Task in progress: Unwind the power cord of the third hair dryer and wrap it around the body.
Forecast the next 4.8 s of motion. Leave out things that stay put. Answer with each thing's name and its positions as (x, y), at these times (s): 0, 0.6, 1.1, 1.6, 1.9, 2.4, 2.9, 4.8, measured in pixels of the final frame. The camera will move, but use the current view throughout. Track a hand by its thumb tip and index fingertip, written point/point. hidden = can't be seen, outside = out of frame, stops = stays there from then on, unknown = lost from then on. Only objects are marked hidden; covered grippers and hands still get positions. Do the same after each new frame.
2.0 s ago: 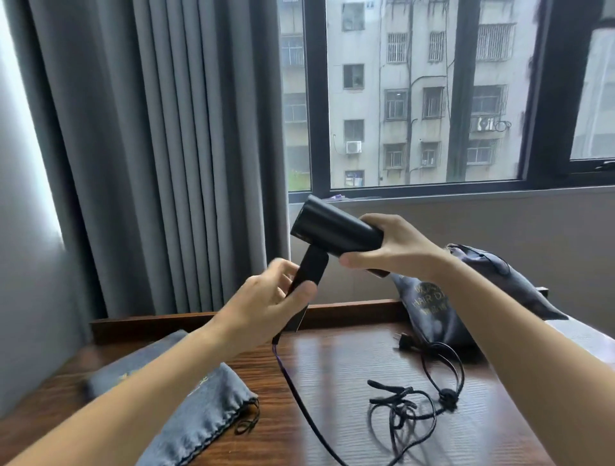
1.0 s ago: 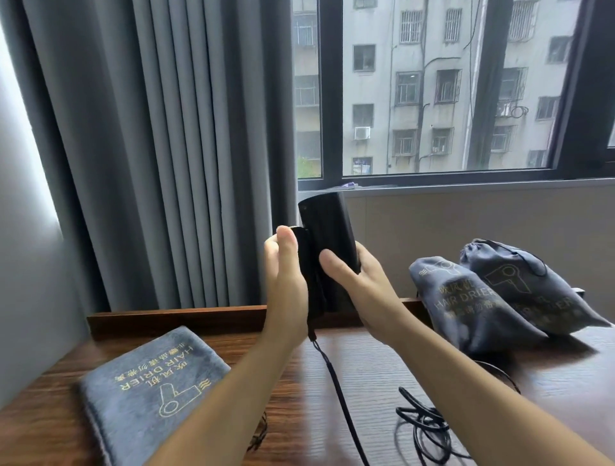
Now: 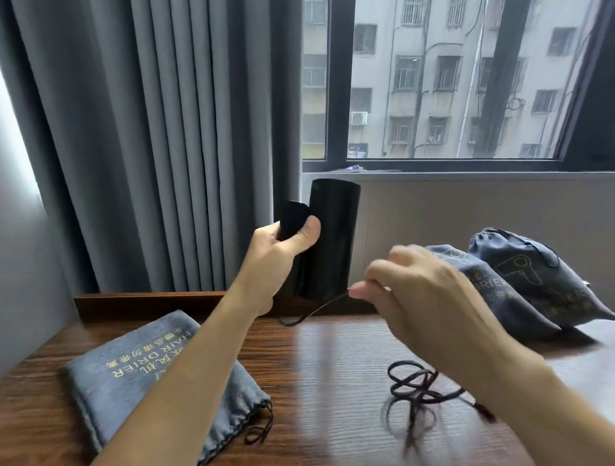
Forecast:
black folding hair dryer with cord: (322, 240) (358, 274) (368, 276) (368, 279) (341, 239) (266, 198) (195, 166) hidden
left hand: (316, 221)/(325, 231) (364, 252)/(357, 267) (359, 233)/(369, 259) (359, 232)/(368, 255) (322, 196)/(344, 215) (238, 177)/(252, 175) (161, 145)/(176, 152) unknown
right hand: (352, 285)/(380, 298) (378, 200)/(405, 195) (380, 203)/(387, 205) (391, 186)/(390, 203) (362, 233)/(359, 236) (322, 320)/(323, 329) (375, 354)/(374, 350) (403, 273)/(419, 292)

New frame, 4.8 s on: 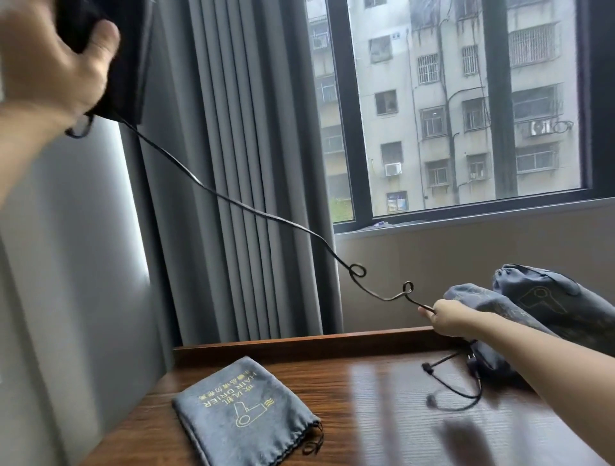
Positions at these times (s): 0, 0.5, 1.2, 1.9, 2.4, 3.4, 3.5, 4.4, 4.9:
black folding hair dryer with cord: (115, 53) (240, 95) (307, 210) (365, 346) (359, 335) (304, 252) (303, 255) (340, 296) (356, 299)
left hand: (109, 8)/(98, 17) (227, 67)/(225, 88) (302, 189)/(294, 197) (355, 310)/(347, 314) (341, 305)/(340, 321) (289, 239)/(293, 245) (287, 243)/(289, 248) (334, 274)/(329, 274) (344, 271)/(350, 276)
right hand: (423, 311)/(441, 327) (413, 340)/(392, 348) (326, 275)/(319, 286) (352, 276)/(368, 268) (370, 280)/(357, 276) (334, 260)/(317, 301) (328, 265)/(312, 304) (350, 268)/(362, 244) (361, 259)/(373, 265)

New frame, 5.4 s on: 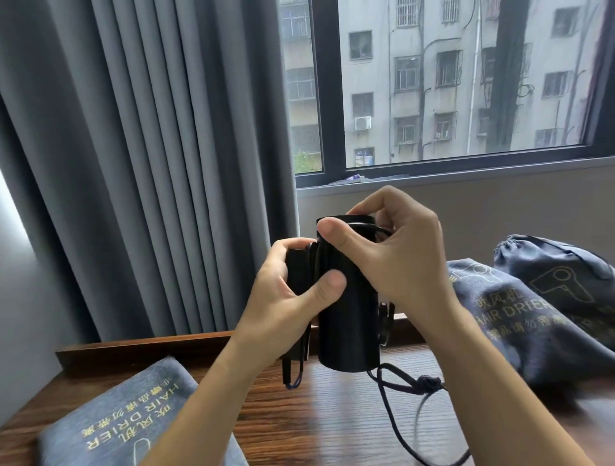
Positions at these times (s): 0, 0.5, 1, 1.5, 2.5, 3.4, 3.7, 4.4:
black folding hair dryer with cord: (341, 298) (351, 349) (244, 237) (243, 237) (135, 221) (351, 320) (339, 286) (200, 225)
left hand: (344, 276)/(319, 245) (359, 313)/(346, 279) (224, 213)/(230, 222) (224, 217)/(235, 222) (175, 224)/(111, 206) (351, 300)/(352, 292) (322, 258)/(332, 260) (169, 210)/(177, 208)
right hand: (321, 219)/(353, 221) (360, 237)/(376, 263) (290, 302)/(288, 297) (274, 280)/(275, 284) (325, 275)/(331, 300) (388, 205)/(379, 224) (365, 239)/(365, 266) (315, 323)/(306, 320)

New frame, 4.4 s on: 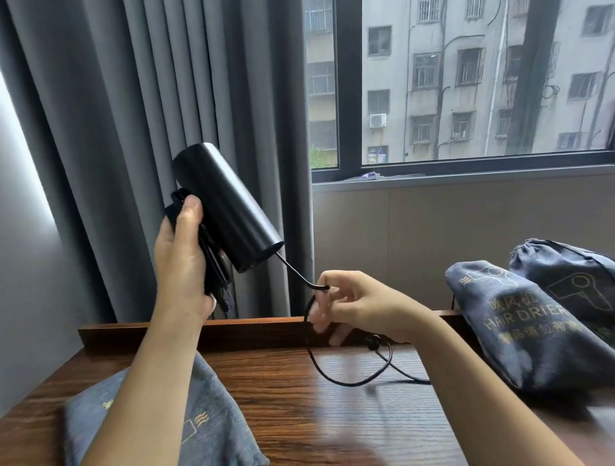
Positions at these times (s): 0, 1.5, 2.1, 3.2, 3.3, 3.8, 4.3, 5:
black folding hair dryer with cord: (223, 213) (252, 229) (314, 280) (350, 323) (357, 327) (323, 248) (250, 236) (290, 257)
left hand: (195, 198)/(201, 196) (233, 211)/(230, 220) (312, 251)/(293, 237) (365, 313)/(358, 284) (372, 314)/(367, 291) (323, 230)/(315, 230) (245, 216)/(240, 223) (304, 247)/(284, 238)
right hand: (328, 314)/(321, 311) (285, 312)/(270, 314) (344, 239)/(335, 245) (382, 237)/(383, 250) (383, 240)/(390, 253) (319, 273)/(319, 263) (277, 313)/(285, 307) (325, 247)/(327, 244)

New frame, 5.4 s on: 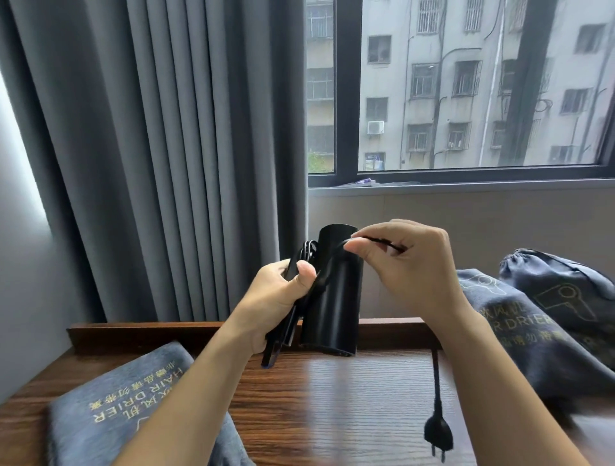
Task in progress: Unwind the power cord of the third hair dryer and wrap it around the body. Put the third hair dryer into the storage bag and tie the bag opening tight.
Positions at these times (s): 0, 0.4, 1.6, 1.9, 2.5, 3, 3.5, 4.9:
black folding hair dryer with cord: (325, 291) (343, 317) (268, 240) (241, 242) (319, 309) (350, 330) (347, 310) outside
left hand: (319, 254)/(310, 283) (344, 285)/(339, 290) (246, 222)/(257, 230) (218, 226)/(227, 235) (325, 278)/(321, 271) (353, 295)/(353, 296) (347, 278)/(343, 268) outside
right hand: (347, 241)/(351, 238) (360, 242)/(368, 242) (304, 285)/(294, 294) (285, 343)/(264, 343) (347, 263)/(358, 246) (351, 247)/(360, 230) (349, 246)/(358, 209) outside/(333, 444)

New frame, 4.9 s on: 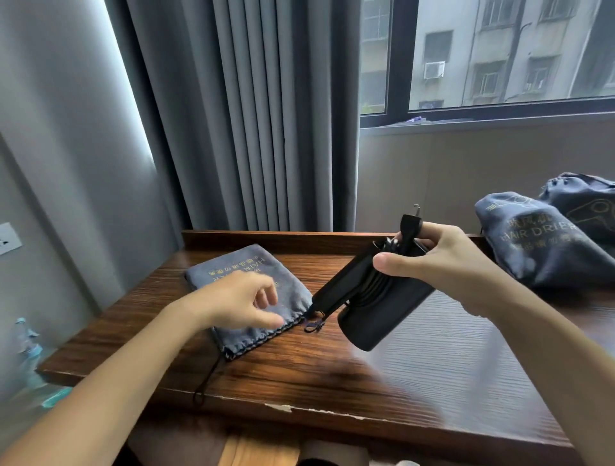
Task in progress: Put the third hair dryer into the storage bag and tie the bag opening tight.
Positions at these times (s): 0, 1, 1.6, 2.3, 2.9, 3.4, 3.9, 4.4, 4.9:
black folding hair dryer with cord: (377, 291) (369, 275) (316, 277) (327, 266) (300, 268) (314, 263) (312, 259) (307, 269) (342, 243)
gray drawstring storage bag: (250, 298) (249, 287) (249, 286) (254, 291) (243, 296) (267, 288) (272, 288) (266, 288) (308, 267)
left hand: (284, 323)/(275, 304) (237, 287)/(261, 244) (267, 302)/(288, 262) (231, 286)/(294, 245) (236, 285)/(295, 243) (265, 268)/(324, 229) (244, 262)/(307, 232) (280, 258)/(333, 209) (327, 298)/(316, 229)
right hand: (374, 261)/(380, 250) (384, 242)/(391, 233) (316, 243)/(330, 243) (342, 259)/(357, 243) (302, 282)/(315, 244) (310, 277)/(328, 238) (323, 251)/(340, 229) (289, 296)/(298, 246) (313, 262)/(333, 237)

